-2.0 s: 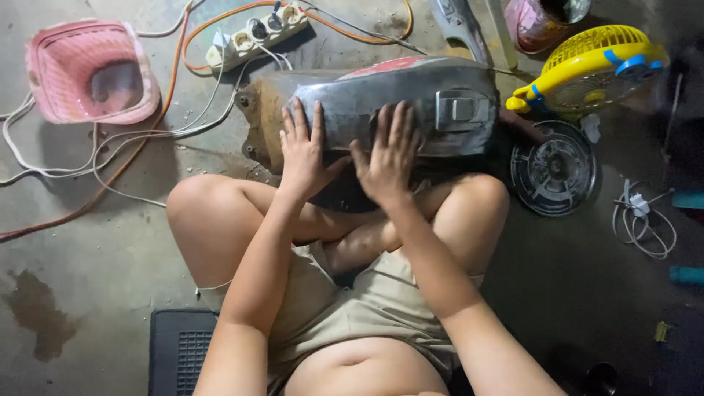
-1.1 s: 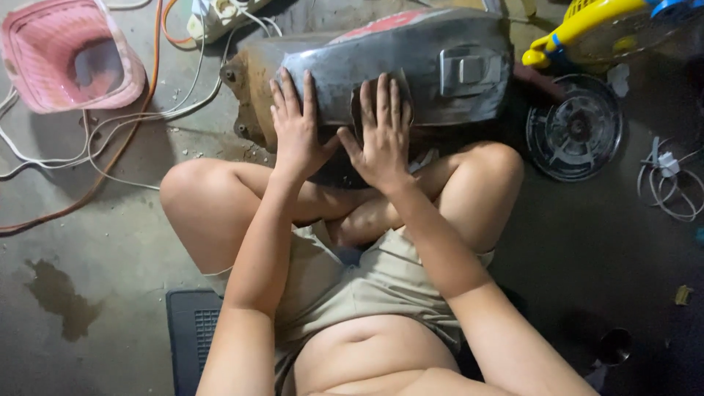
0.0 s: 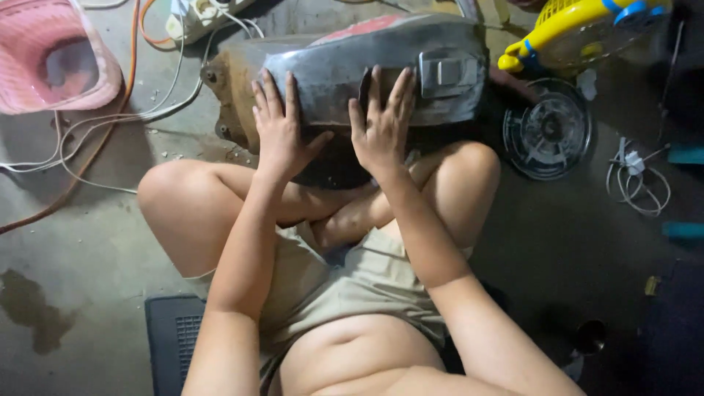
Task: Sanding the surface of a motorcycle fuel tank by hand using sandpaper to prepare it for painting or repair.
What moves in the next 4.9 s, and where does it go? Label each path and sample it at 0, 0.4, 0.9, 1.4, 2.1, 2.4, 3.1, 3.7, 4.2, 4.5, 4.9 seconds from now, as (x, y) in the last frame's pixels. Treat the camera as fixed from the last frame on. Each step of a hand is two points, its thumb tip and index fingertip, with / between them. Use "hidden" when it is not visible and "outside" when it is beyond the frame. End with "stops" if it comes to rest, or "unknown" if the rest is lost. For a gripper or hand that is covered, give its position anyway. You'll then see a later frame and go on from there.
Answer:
dark sandpaper sheet: (385, 92) (379, 93) (380, 99) (387, 86) (384, 82) (384, 84) (373, 89) (376, 88) (377, 85) (373, 101) (382, 100)
right hand: (350, 104)/(375, 70) (358, 102)/(364, 70) (352, 113)/(365, 77) (359, 96)/(374, 59) (354, 93)/(370, 55) (352, 95)/(368, 57) (342, 103)/(359, 64) (345, 100)/(366, 62) (343, 95)/(364, 57) (331, 121)/(363, 77) (345, 114)/(374, 74)

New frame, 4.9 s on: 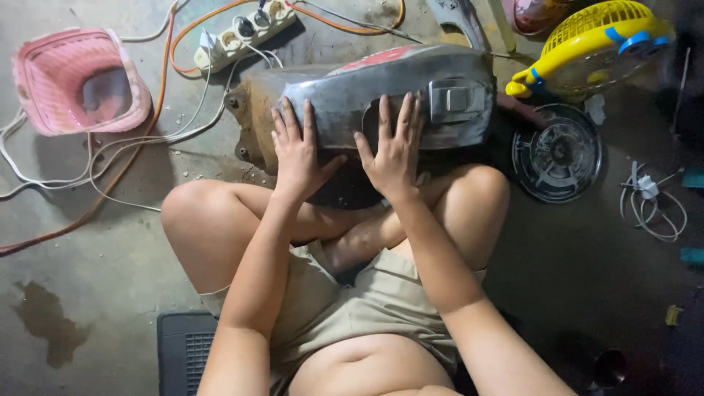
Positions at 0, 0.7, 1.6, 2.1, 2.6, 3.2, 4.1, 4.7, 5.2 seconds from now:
dark sandpaper sheet: (392, 121) (396, 109) (394, 107) (392, 93) (387, 111) (395, 91) (391, 117) (397, 90) (391, 114)
right hand: (356, 134)/(384, 97) (360, 121)/(388, 84) (346, 128)/(380, 80) (356, 110)/(377, 67) (349, 134)/(374, 88) (351, 111)/(381, 67) (351, 137)/(377, 93) (372, 100)/(382, 66) (364, 127)/(380, 92)

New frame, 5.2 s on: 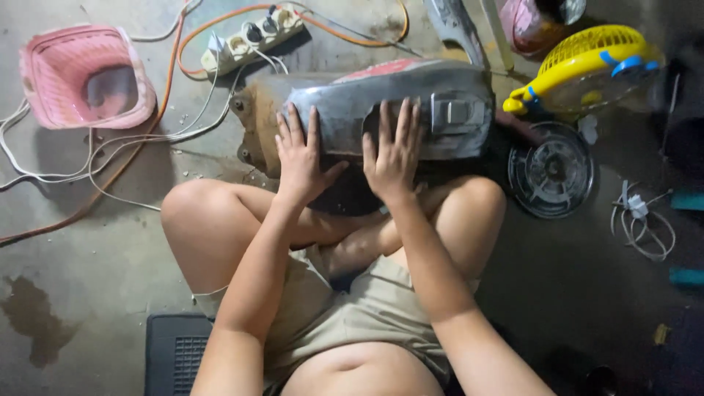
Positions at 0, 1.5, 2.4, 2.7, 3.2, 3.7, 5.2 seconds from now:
right hand: (365, 137)/(381, 105) (355, 144)/(373, 111) (357, 127)/(380, 93) (363, 138)/(390, 102) (351, 130)/(377, 93) (349, 134)/(369, 99) (355, 135)/(372, 99)

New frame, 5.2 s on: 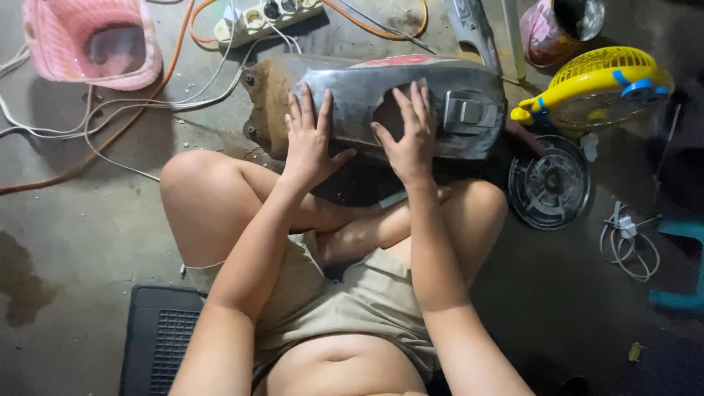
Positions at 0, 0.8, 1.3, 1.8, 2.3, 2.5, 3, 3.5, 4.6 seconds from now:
right hand: (370, 125)/(393, 90) (371, 134)/(389, 102) (378, 131)/(400, 102) (394, 139)/(406, 104) (386, 129)/(393, 95) (384, 129)/(392, 97) (380, 132)/(392, 94) (369, 123)/(381, 88) (365, 125)/(381, 93)

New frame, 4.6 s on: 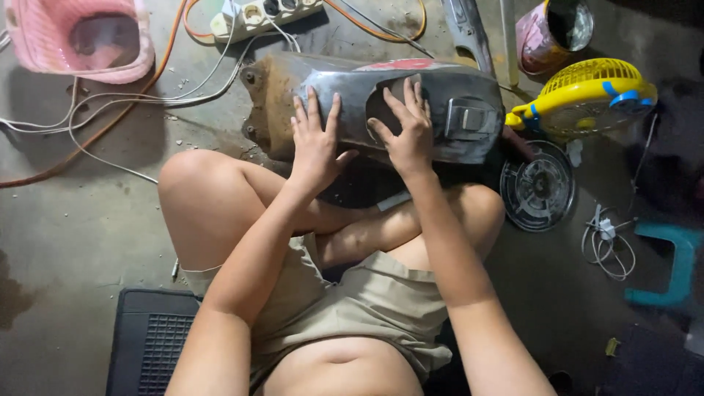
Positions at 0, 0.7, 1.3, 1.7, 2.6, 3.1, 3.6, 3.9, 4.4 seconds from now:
dark sandpaper sheet: (395, 106) (401, 106) (388, 112) (409, 104) (418, 101) (409, 100) (392, 92) (396, 93) (412, 91)
right hand: (367, 121)/(383, 89) (373, 116)/(393, 89) (361, 131)/(368, 101) (383, 120)/(395, 95) (393, 112)/(410, 84) (380, 115)/(387, 96) (365, 111)/(363, 87) (366, 107)/(376, 87) (384, 96)/(395, 76)

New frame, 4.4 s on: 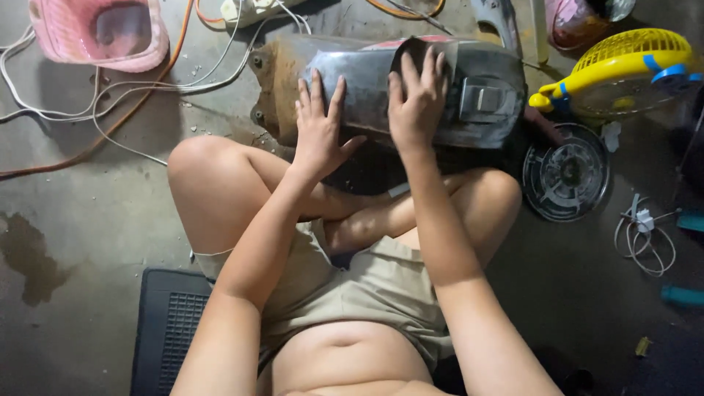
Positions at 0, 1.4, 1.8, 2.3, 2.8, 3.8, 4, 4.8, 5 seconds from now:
dark sandpaper sheet: (421, 72) (411, 98) (421, 86) (409, 96) (425, 101) (406, 81) (416, 96) (411, 86) (413, 89)
right hand: (391, 77)/(404, 55) (378, 110)/(394, 82) (390, 94)/(408, 69) (377, 108)/(391, 82) (397, 116)/(412, 85) (376, 98)/(389, 75) (384, 113)/(397, 88) (380, 101)/(391, 80) (382, 106)/(392, 88)

